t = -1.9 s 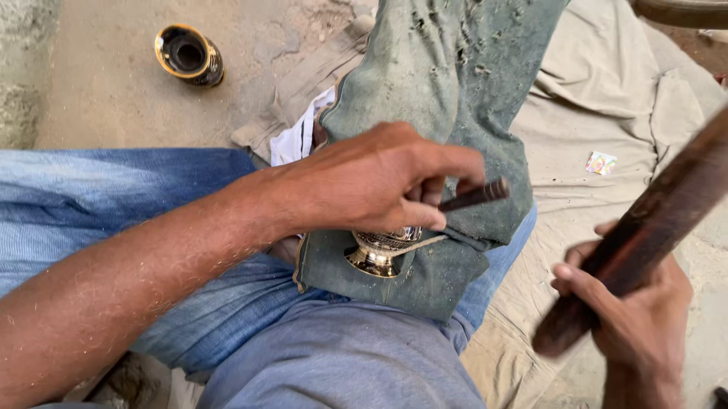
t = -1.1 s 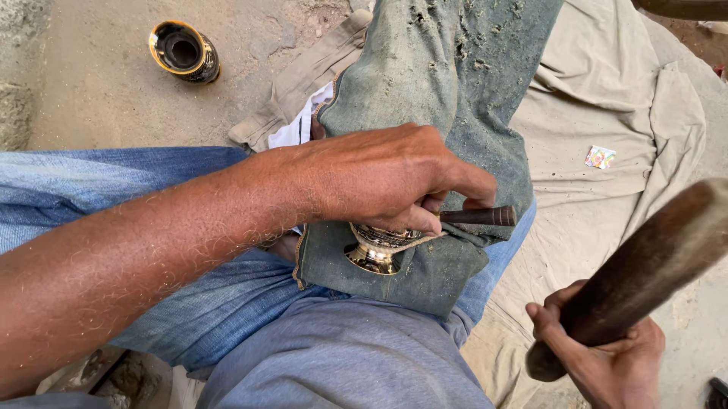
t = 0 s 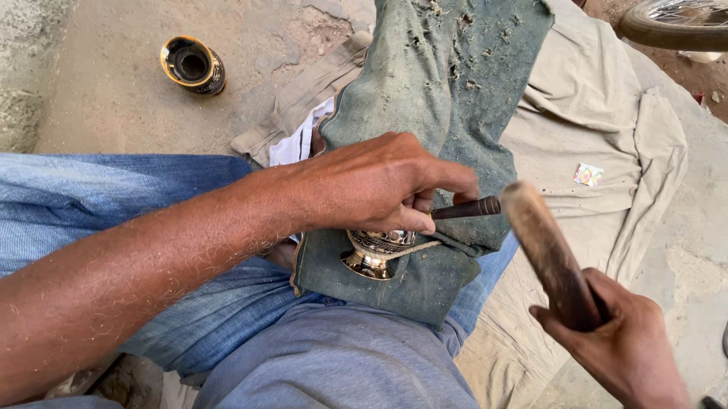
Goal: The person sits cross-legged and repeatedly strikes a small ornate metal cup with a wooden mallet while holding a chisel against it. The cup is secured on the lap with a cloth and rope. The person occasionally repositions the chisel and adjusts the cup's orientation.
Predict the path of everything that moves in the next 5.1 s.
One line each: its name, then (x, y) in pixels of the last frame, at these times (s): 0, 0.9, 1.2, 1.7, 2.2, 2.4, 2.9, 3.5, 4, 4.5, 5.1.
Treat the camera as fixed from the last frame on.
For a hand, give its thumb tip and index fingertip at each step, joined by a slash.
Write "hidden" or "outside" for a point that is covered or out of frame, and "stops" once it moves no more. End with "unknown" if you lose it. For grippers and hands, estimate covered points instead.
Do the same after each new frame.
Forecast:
dark wooden mallet stick: (552, 259) (647, 280) (611, 274) (657, 268) (581, 228) (650, 277) (657, 249) (578, 187) (667, 195) (650, 155) (596, 208)
dark metal chisel: (461, 210) (458, 203) (454, 200) (457, 199) (454, 198) (457, 183) (453, 179) (443, 176) (434, 155) (444, 163) (453, 189)
left hand: (431, 236)/(470, 202) (427, 231)/(465, 191) (428, 229)/(467, 185) (431, 227)/(470, 184) (435, 221)/(472, 182) (435, 216)/(463, 170) (431, 214)/(462, 168) (430, 205)/(450, 165) (424, 192)/(435, 143) (427, 198)/(441, 158) (429, 223)/(465, 176)
right hand: (539, 303)/(563, 298) (547, 274)/(571, 272) (565, 288)/(585, 278) (571, 286)/(594, 274) (552, 295)/(578, 284) (603, 279)/(640, 252) (589, 244)/(618, 229) (567, 256)/(583, 222) (609, 196)/(647, 166) (583, 226)/(599, 191) (571, 271)/(593, 250)

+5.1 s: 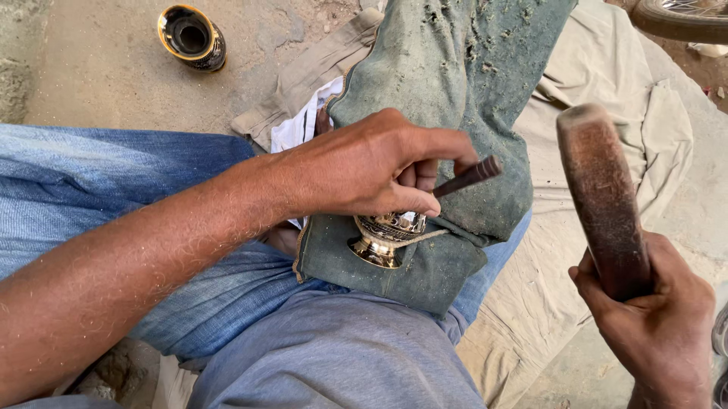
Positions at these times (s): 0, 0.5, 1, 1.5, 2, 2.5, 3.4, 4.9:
dark wooden mallet stick: (605, 204) (577, 244) (540, 210) (493, 223) (463, 202) (499, 214) (536, 231) hidden
dark metal chisel: (462, 181) (470, 203) (415, 99) (413, 99) (411, 101) (395, 101) (395, 101) (387, 270)
ornate black and gold metal cup: (387, 229) (387, 229) (387, 229) (403, 216) (401, 215) (405, 217) (396, 214) (441, 243)
left hand: (436, 216)/(475, 167) (433, 229)/(475, 192) (440, 140)/(427, 84) (430, 126)/(421, 85) (429, 129)/(418, 96) (413, 117)/(397, 89) (416, 126)/(402, 94) (400, 261)/(405, 242)
right hand: (577, 269)/(601, 247) (584, 286)/(607, 276) (467, 270)/(476, 236) (427, 282)/(442, 244) (419, 261)/(427, 216) (433, 266)/(447, 229) (463, 278)/(477, 246) (424, 223)/(444, 199)

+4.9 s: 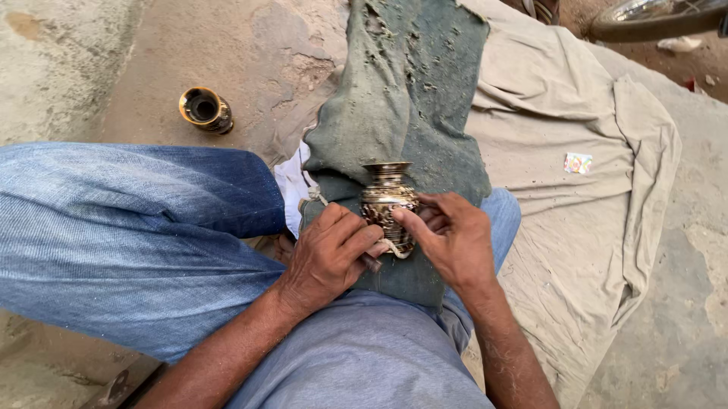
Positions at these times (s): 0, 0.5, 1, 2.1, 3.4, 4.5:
dark metal chisel: (371, 261) (323, 170) (332, 117) hidden (362, 193) (402, 143)
ornate black and gold metal cup: (387, 207) (384, 181) (384, 181) (385, 169) (395, 197) (395, 197)
worn green cloth: (404, 136) (401, 142) (404, 125) (421, 134) stops
thin beige rope: (392, 248) (381, 237) (381, 237) (392, 211) (410, 216) (410, 216)
left hand: (382, 253)/(381, 232) (340, 186)/(326, 116) (351, 130)/(344, 71) (378, 221)/(364, 175) (346, 212)/(354, 187) (405, 173)/(399, 135)
right hand: (402, 220)/(419, 199) (418, 224)/(473, 169) (442, 167)/(471, 136) (438, 215)/(420, 172) (420, 188)/(418, 176) (525, 167)/(521, 113)

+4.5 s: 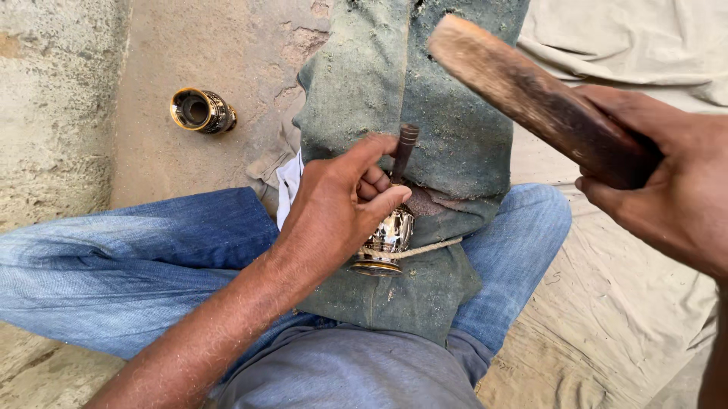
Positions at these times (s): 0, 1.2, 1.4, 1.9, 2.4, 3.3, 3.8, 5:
dark wooden mallet stick: (544, 105) (661, 77) (569, 50) (529, 66) (564, 34) (586, 37) (457, 45) (548, 234)
dark metal chisel: (402, 157) (389, 154) (389, 152) (380, 155) (377, 153) (369, 160) (366, 160) (467, 205)
left hand: (405, 195)/(397, 145) (398, 191)/(391, 152) (396, 191)/(389, 149) (395, 190)/(386, 156) (392, 191)/(382, 154) (390, 190)/(371, 164) (386, 189)/(368, 172) (437, 230)/(465, 201)
right hand: (579, 178)/(578, 103) (589, 120)/(599, 59) (569, 118)/(574, 64) (579, 141)/(555, 87) (548, 99)/(552, 37) (566, 106)/(542, 52) (556, 117)/(531, 55) (525, 297)/(537, 278)

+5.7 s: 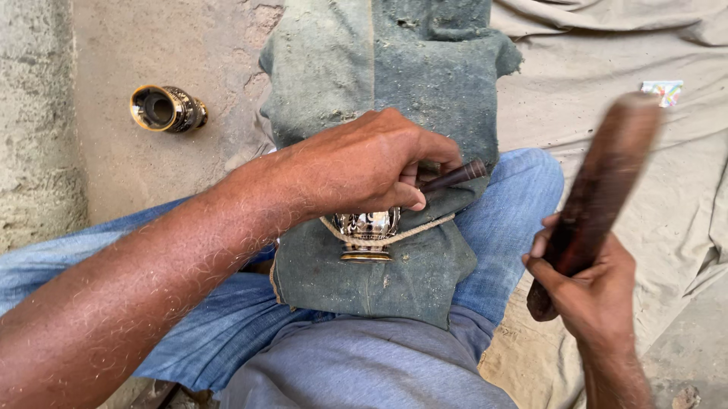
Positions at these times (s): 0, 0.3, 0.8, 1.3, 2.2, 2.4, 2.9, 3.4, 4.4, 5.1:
dark wooden mallet stick: (594, 202) (533, 197) (562, 172) (536, 173) (542, 155) (650, 107) (671, 83) (548, 121) (550, 120) (619, 99)
dark metal chisel: (449, 180) (448, 175) (442, 164) (438, 156) (430, 147) (426, 143) (421, 140) (414, 140) (408, 145) (422, 140)
left hand: (420, 207)/(441, 175) (417, 204)/(445, 166) (416, 198)/(432, 164) (415, 193)/(433, 150) (415, 186)/(429, 136) (412, 187)/(426, 135) (408, 182)/(427, 123) (404, 179)/(417, 124) (398, 187)/(409, 128) (408, 184)/(420, 133)
right hand: (531, 259)/(543, 230) (534, 257)/(540, 230) (537, 237)/(546, 209) (554, 232)/(554, 201) (563, 218)/(566, 191) (566, 197)/(579, 162) (580, 174)/(606, 128) (584, 192)/(589, 154) (591, 182)/(587, 143) (598, 195)/(621, 162)

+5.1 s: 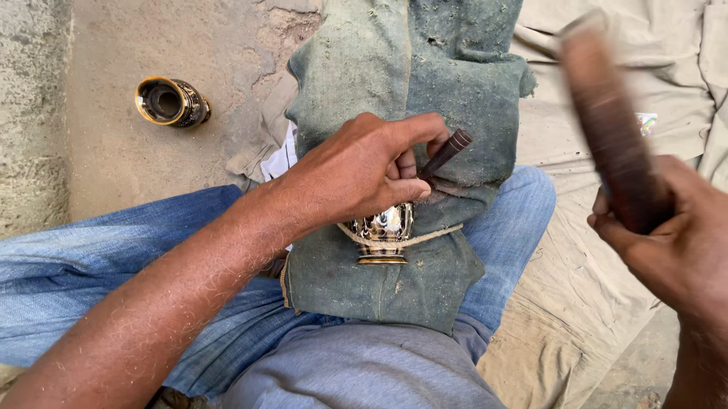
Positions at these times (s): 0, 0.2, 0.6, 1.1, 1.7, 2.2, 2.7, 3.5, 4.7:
dark wooden mallet stick: (614, 131) (569, 155) (632, 135) (661, 165) (659, 135) (608, 92) (609, 9) (693, 162) (664, 159)
dark metal chisel: (444, 156) (447, 159) (448, 160) (440, 159) (437, 164) (359, 155) (367, 154) (435, 154) (444, 168)
left hand: (427, 196)/(442, 149) (430, 201)/(446, 155) (430, 201)/(449, 155) (427, 200)/(439, 153) (418, 205)/(432, 165) (383, 185)/(361, 171) (391, 186)/(369, 170) (421, 198)/(432, 157) (425, 202)/(438, 160)
right hand: (592, 215)/(614, 187) (586, 229)/(599, 206) (579, 223)/(598, 186) (580, 224)/(606, 190) (592, 227)/(593, 202) (597, 171)/(620, 146) (607, 79)/(594, 38) (613, 213)/(642, 168) (579, 237)/(606, 190)

